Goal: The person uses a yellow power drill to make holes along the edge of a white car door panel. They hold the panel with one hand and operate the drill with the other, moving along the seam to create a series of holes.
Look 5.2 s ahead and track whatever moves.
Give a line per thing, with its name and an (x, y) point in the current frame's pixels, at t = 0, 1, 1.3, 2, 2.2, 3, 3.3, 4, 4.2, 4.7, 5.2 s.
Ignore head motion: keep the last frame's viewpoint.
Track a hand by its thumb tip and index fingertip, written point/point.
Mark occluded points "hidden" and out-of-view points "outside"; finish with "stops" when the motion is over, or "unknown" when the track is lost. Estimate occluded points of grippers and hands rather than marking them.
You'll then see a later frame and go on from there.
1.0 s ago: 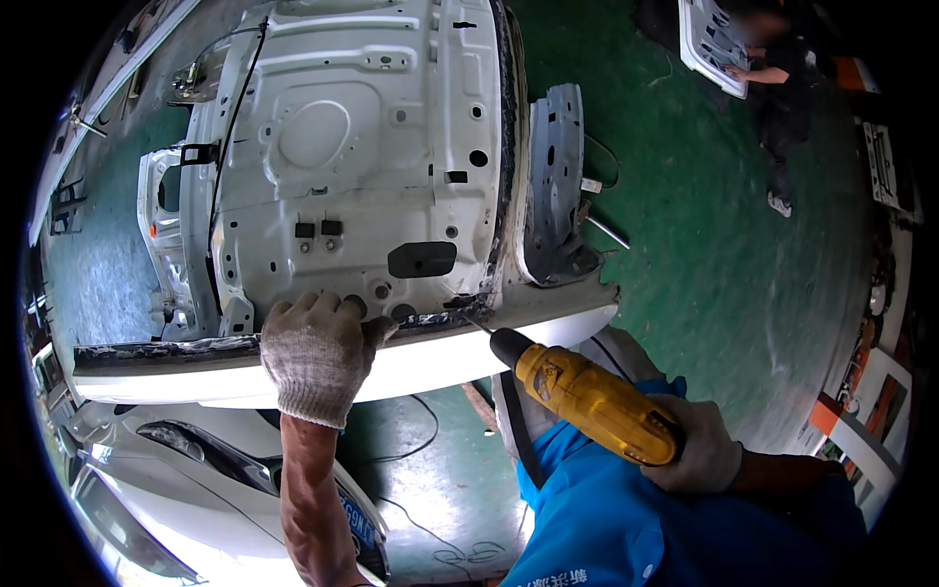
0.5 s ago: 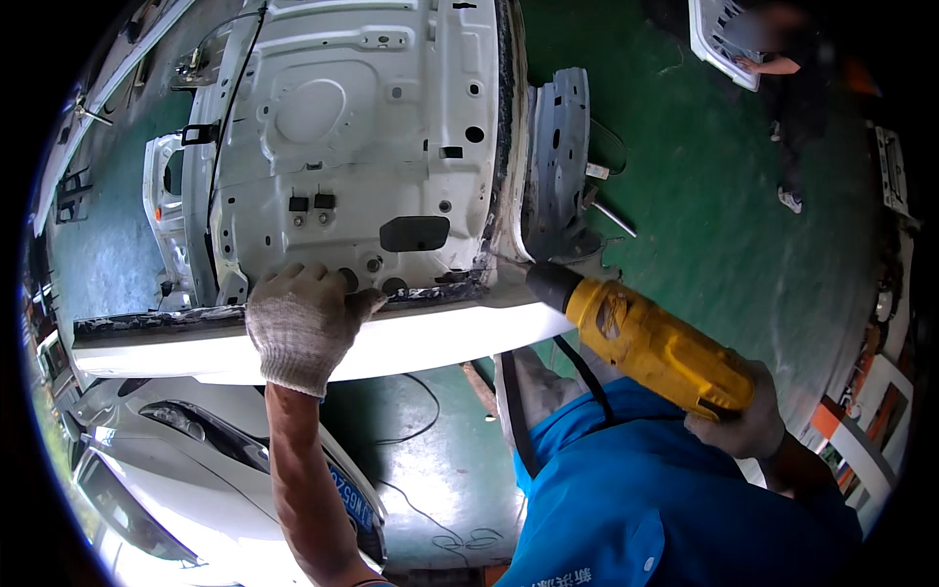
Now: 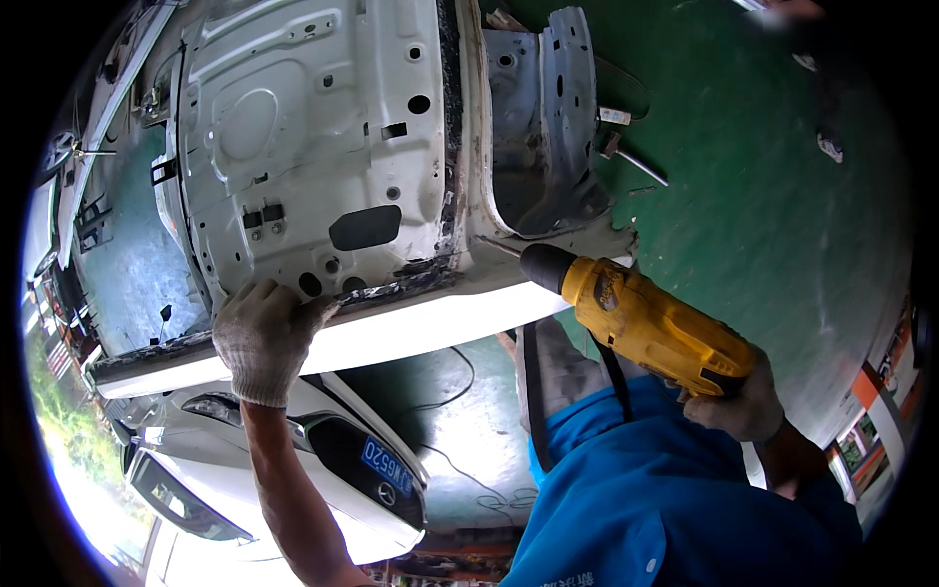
yellow power drill: (643, 320) (682, 291) (664, 323) (610, 342) (606, 347) (667, 296) (675, 281) (661, 309) (651, 315) (635, 326) (621, 291)
left hand: (326, 307)/(298, 310) (543, 298)/(496, 272) (601, 339)/(580, 316) (398, 374)/(385, 360) (368, 374)/(354, 359) (535, 313)/(505, 285) (527, 298)/(487, 272) (345, 375)/(324, 352) (233, 360)/(212, 344) (216, 311)/(222, 329) (254, 287)/(236, 290)
right hand: (685, 403)/(684, 378) (719, 348)/(713, 328) (719, 389)/(718, 330) (668, 409)/(659, 342) (656, 414)/(650, 355) (711, 368)/(709, 330) (716, 355)/(709, 310) (711, 382)/(701, 340) (709, 378)/(693, 324) (698, 381)/(681, 328) (679, 347)/(646, 343)

